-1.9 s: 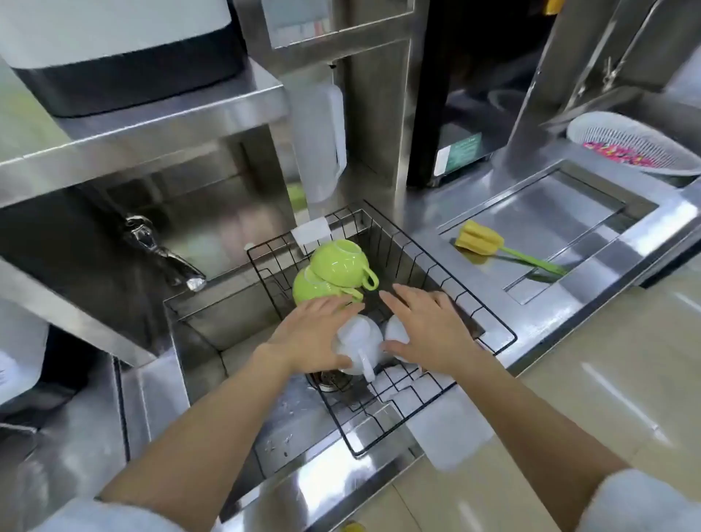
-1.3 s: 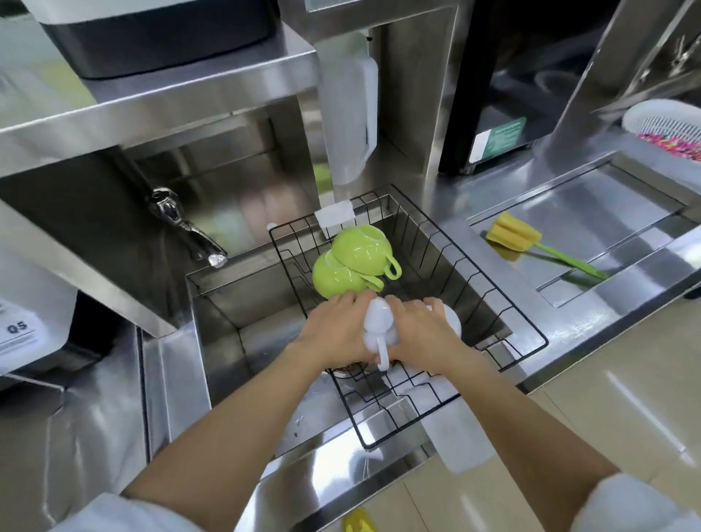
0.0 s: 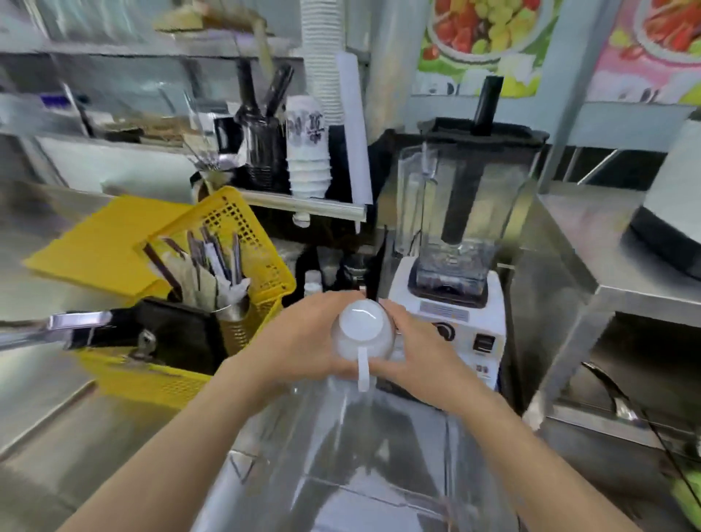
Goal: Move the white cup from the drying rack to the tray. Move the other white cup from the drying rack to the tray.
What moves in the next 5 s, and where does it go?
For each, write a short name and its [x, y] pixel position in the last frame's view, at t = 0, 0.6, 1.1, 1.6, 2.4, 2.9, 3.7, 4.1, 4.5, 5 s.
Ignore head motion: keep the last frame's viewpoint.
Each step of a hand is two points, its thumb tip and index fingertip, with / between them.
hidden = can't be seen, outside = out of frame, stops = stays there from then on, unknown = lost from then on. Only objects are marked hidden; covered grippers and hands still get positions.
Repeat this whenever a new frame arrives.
plain white cup: [364, 335] [307, 343] [301, 344] stops
white cup with gold handle: outside outside outside outside outside outside [602, 357] [409, 336] [392, 355] [389, 354]
left hand: [382, 366]/[376, 308] [292, 370]/[312, 320] [374, 344]/[389, 290] outside/[699, 425] outside outside [615, 389]/[590, 323] [417, 368]/[407, 314] [394, 384]/[389, 331] [387, 399]/[396, 319]
right hand: [352, 359]/[366, 301] [291, 352]/[308, 317] [377, 362]/[384, 313] [687, 478]/[691, 419] outside outside [588, 380]/[615, 319] [388, 351]/[414, 302] [366, 367]/[387, 335] [366, 371]/[397, 319]

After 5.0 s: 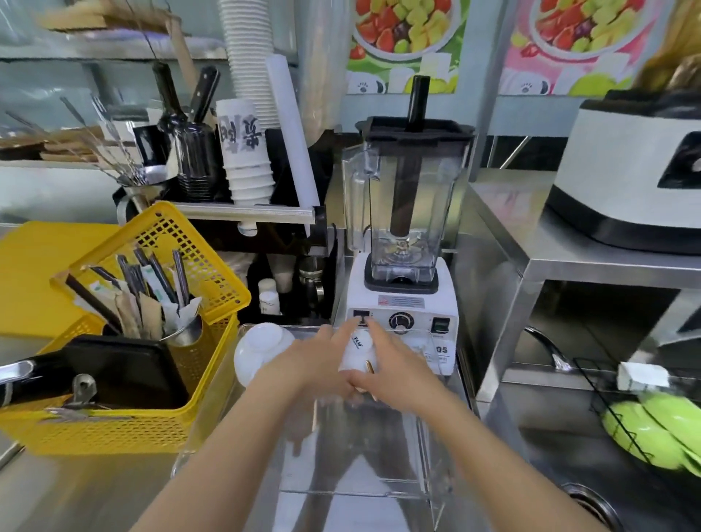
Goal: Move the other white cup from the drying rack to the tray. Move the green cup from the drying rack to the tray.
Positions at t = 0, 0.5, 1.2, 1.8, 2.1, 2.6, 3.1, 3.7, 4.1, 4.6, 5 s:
green cup: [677, 420] [677, 420] [679, 420] [662, 426] [668, 422] outside [645, 311] [408, 343] [345, 386] [312, 410] [297, 418]
left hand: [362, 395]/[360, 316] [521, 363]/[505, 293] [689, 437]/[665, 394] outside/[642, 385] outside/[669, 396] outside outside/[661, 255] [437, 395]/[395, 307] [360, 434]/[323, 345] [319, 451]/[276, 373] [313, 452]/[258, 389]
right hand: [338, 372]/[361, 316] [490, 343]/[496, 293] outside [696, 438]/[695, 429] [684, 434]/outside outside [647, 354]/outside [402, 399]/[441, 318] [327, 460]/[358, 358] [303, 484]/[335, 367] [295, 482]/[304, 386]

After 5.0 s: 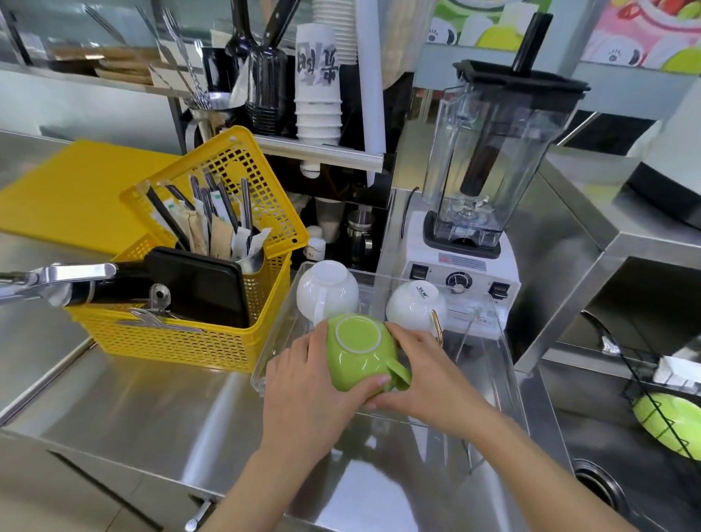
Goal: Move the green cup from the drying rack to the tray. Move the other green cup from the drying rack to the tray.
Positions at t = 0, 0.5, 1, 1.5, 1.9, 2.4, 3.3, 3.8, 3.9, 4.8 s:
green cup: [360, 352] [348, 349] [344, 357] stops
green cup: [670, 423] [670, 423] [670, 423] [670, 423] [692, 428] [670, 429] outside [648, 330] [601, 319] [482, 377]
left hand: [391, 380]/[329, 320] [376, 364]/[311, 333] [580, 381]/[527, 321] outside [696, 446]/[692, 391] [665, 454]/[670, 402] outside [655, 384]/[665, 277] [607, 374]/[606, 266] [496, 429]/[471, 319]
right hand: [363, 406]/[372, 324] [351, 396]/[363, 316] [504, 376]/[528, 307] outside [698, 448]/outside [676, 449]/[697, 406] outside [675, 395]/[699, 289] [638, 385]/[648, 277] [500, 440]/[489, 330]

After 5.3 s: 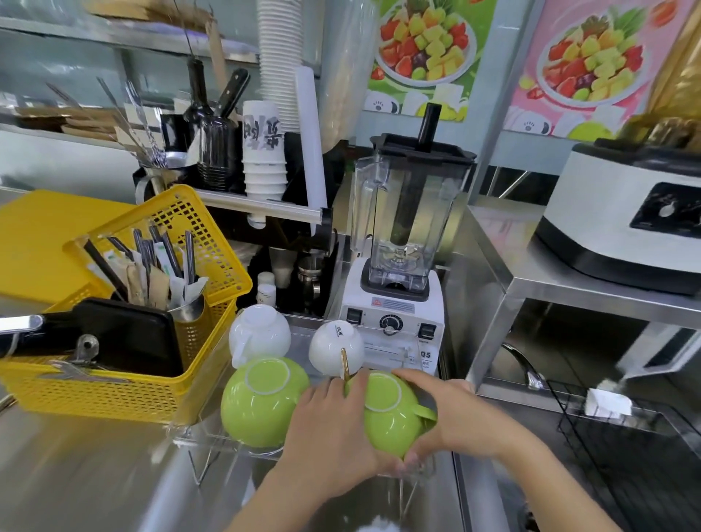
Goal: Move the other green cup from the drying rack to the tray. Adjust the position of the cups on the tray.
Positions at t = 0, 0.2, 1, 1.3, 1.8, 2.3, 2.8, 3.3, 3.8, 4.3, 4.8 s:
plain white cup: [260, 335] [260, 335] [260, 335] [260, 335] [260, 335] [259, 330] [262, 326] [265, 330] [267, 337] [268, 339] [275, 335]
green cup: [387, 414] [386, 410] [377, 415] [374, 422] stops
left hand: [407, 464]/[367, 361] [408, 459]/[365, 358] [391, 468]/[360, 356] [292, 359]/[284, 324] [219, 314]/[214, 290] [242, 303]/[251, 292] [251, 303]/[260, 304] [245, 318]/[251, 300] [257, 334]/[254, 300] [256, 342]/[242, 305] [283, 319]/[281, 295]
right hand: [399, 467]/[380, 366] [400, 466]/[379, 368] [385, 467]/[385, 365] [378, 422]/[385, 351] [291, 353]/[297, 325] [231, 337]/[273, 319] [232, 351]/[275, 309] [246, 357]/[265, 313] [268, 355]/[272, 306] [291, 344]/[278, 323] [316, 339]/[354, 332]

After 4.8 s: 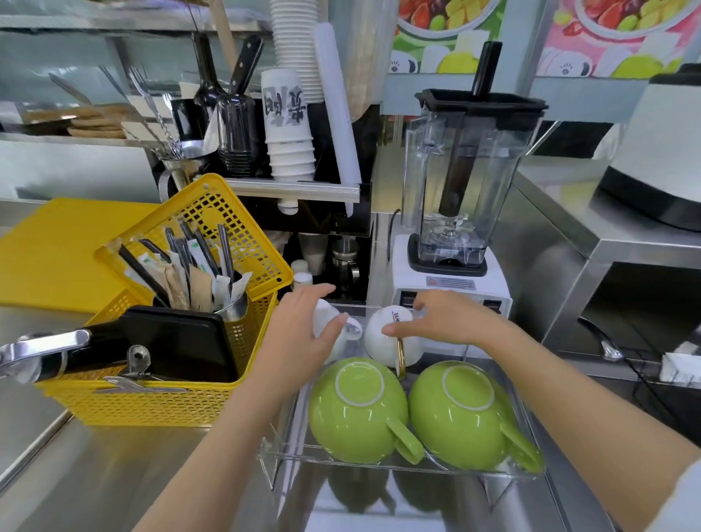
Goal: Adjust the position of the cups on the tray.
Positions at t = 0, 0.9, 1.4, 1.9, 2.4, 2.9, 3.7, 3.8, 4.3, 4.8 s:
plain white cup: [328, 327] [312, 330] stops
green cup: [358, 410] [358, 410] [358, 410] [358, 410] [358, 410] [358, 410] [358, 410] [358, 410] [348, 414] [329, 410]
green cup: [462, 415] [462, 415] [462, 415] [462, 415] [464, 417] [458, 417] [446, 413] [444, 413] [429, 426] [429, 426]
left hand: [348, 312]/[336, 285] [392, 324]/[394, 318] [397, 326]/[396, 316] [474, 394]/[468, 337] [494, 452]/[503, 364] [472, 456]/[494, 363] [459, 438]/[459, 358] [453, 420]/[449, 349] [366, 455]/[367, 352] [339, 443]/[337, 351]
right hand: [381, 330]/[414, 316] [411, 353]/[404, 318] [424, 341]/[420, 312] [474, 372]/[466, 346] [513, 465]/[491, 366] [520, 453]/[488, 378] [498, 411]/[481, 369] [496, 406]/[483, 360] [401, 454]/[383, 391] [375, 428]/[366, 392]

